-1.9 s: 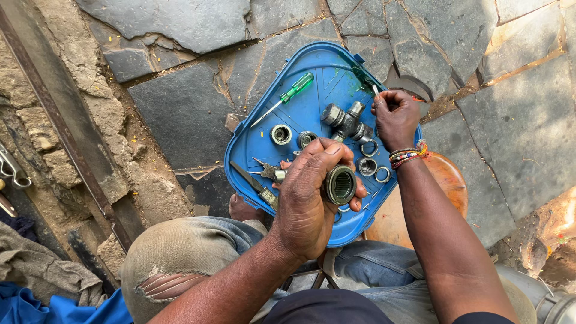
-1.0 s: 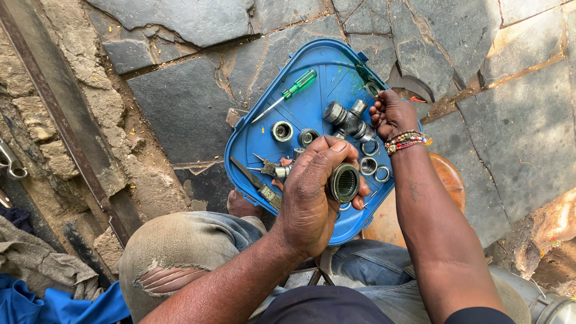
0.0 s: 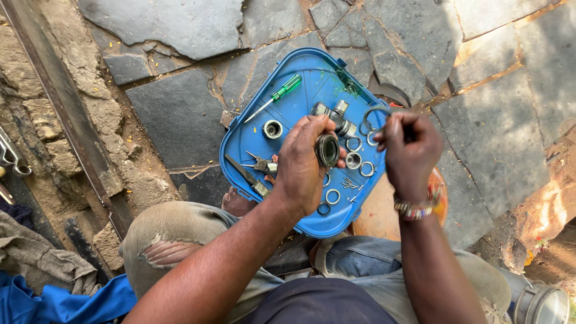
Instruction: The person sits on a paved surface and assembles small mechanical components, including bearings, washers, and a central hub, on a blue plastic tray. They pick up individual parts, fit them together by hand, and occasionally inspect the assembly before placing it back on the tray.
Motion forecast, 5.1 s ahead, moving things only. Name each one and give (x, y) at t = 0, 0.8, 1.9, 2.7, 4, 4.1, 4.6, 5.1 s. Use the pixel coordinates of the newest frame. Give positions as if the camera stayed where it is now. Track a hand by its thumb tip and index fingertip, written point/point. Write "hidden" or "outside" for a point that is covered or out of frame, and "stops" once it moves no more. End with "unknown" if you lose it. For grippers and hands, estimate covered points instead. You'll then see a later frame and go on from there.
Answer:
metal bearing cup: (328, 150) (351, 211) (357, 212) (378, 231) (374, 231) (374, 230) (380, 233) (397, 217)
thin metal retaining ring: (377, 119) (353, 173) hidden hidden hidden hidden hidden hidden
left hand: (319, 117)/(329, 126) (337, 140)/(349, 143) (347, 144)/(353, 145) (346, 143)/(364, 156) (343, 143)/(361, 161) (338, 141)/(362, 163) (323, 136)/(369, 163) (346, 147)/(378, 175)
right hand: (393, 119)/(391, 122) (349, 194)/(360, 184) (345, 196)/(359, 165) (355, 212)/(367, 170) (352, 231)/(349, 207) (349, 232)/(344, 206) (338, 222)/(363, 187) (350, 203)/(385, 185)

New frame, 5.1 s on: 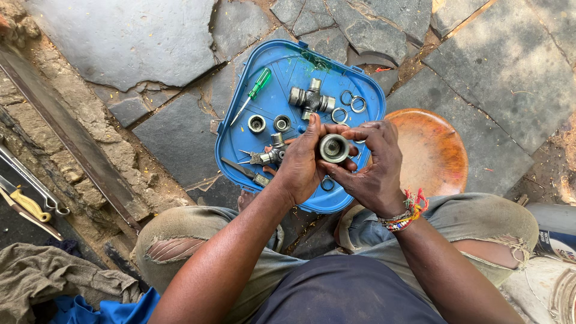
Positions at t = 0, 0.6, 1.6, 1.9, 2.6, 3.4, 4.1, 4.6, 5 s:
metal bearing cup: (334, 148) (330, 146) (271, 101) stops
metal bearing cup: (342, 130) (342, 130) (342, 130) (342, 130) (342, 130) (340, 130) (262, 86) (247, 102) (251, 95)
left hand: (306, 113)/(347, 131) (282, 90)/(304, 87) (175, 71)/(223, 61) (175, 68)/(224, 61) (230, 72)/(273, 77) (298, 107)/(309, 117) (241, 62)/(268, 79) (213, 76)/(243, 87) (220, 73)/(250, 84)
right hand: (325, 163)/(347, 135) (323, 159)/(336, 134) (272, 113)/(277, 90) (324, 110)/(331, 93) (358, 143)/(360, 137) (335, 138)/(346, 120) (358, 114)/(356, 105) (354, 119)/(344, 93) (338, 81)/(319, 67)

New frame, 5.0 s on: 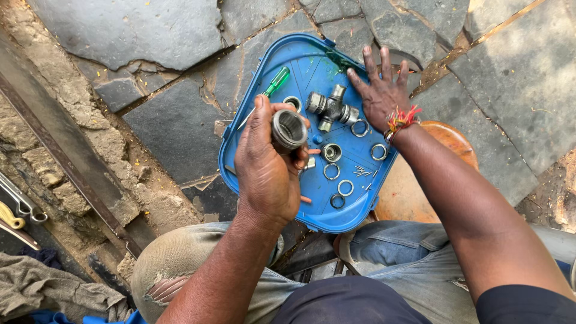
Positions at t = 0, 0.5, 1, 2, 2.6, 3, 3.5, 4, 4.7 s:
metal bearing cup: (289, 130) (319, 145) (359, 193) (378, 205) (380, 196) (349, 149) (286, 131) (292, 134) (344, 190)
metal bearing cup: (332, 152) (332, 152) (332, 152) (332, 152) (332, 152) (332, 152) (332, 152) (329, 156) (388, 174)
left hand: (255, 100)/(290, 115) (303, 123)/(321, 119) (363, 158)/(372, 184) (389, 221)/(389, 199) (398, 209)/(390, 191) (342, 122)/(352, 151) (260, 108)/(286, 133) (270, 109)/(293, 131) (376, 219)/(384, 162)
right hand: (369, 91)/(350, 71) (394, 143)/(385, 124) (401, 243)/(384, 216) (413, 235)/(386, 214) (385, 228)/(375, 218) (404, 196)/(404, 170) (372, 177)/(374, 160) (322, 164)/(330, 144) (416, 182)/(385, 174)

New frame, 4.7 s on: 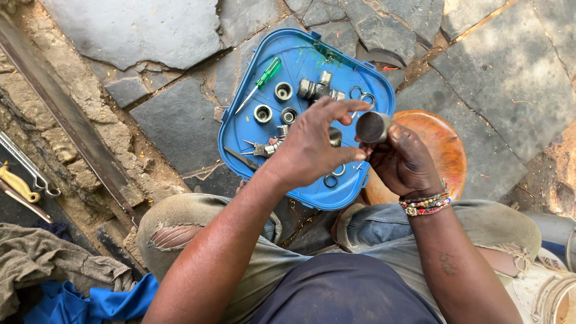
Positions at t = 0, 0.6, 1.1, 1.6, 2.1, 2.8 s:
metal bearing cup: (334, 137) (334, 157) (347, 157) (346, 140) (333, 163) hidden
metal bearing cup: (373, 128) (366, 143) (370, 139) (384, 136) (357, 142) (348, 139)
left hand: (362, 159)/(365, 109) (355, 123)/(364, 140) (365, 128)/(368, 131) (375, 157)/(379, 124) (346, 130)/(350, 143) (311, 177)/(318, 163)
right hand: (396, 130)/(371, 129) (384, 163)/(375, 142) (375, 170)/(360, 151) (428, 157)/(385, 137) (360, 155)/(355, 151) (348, 143)/(345, 141)

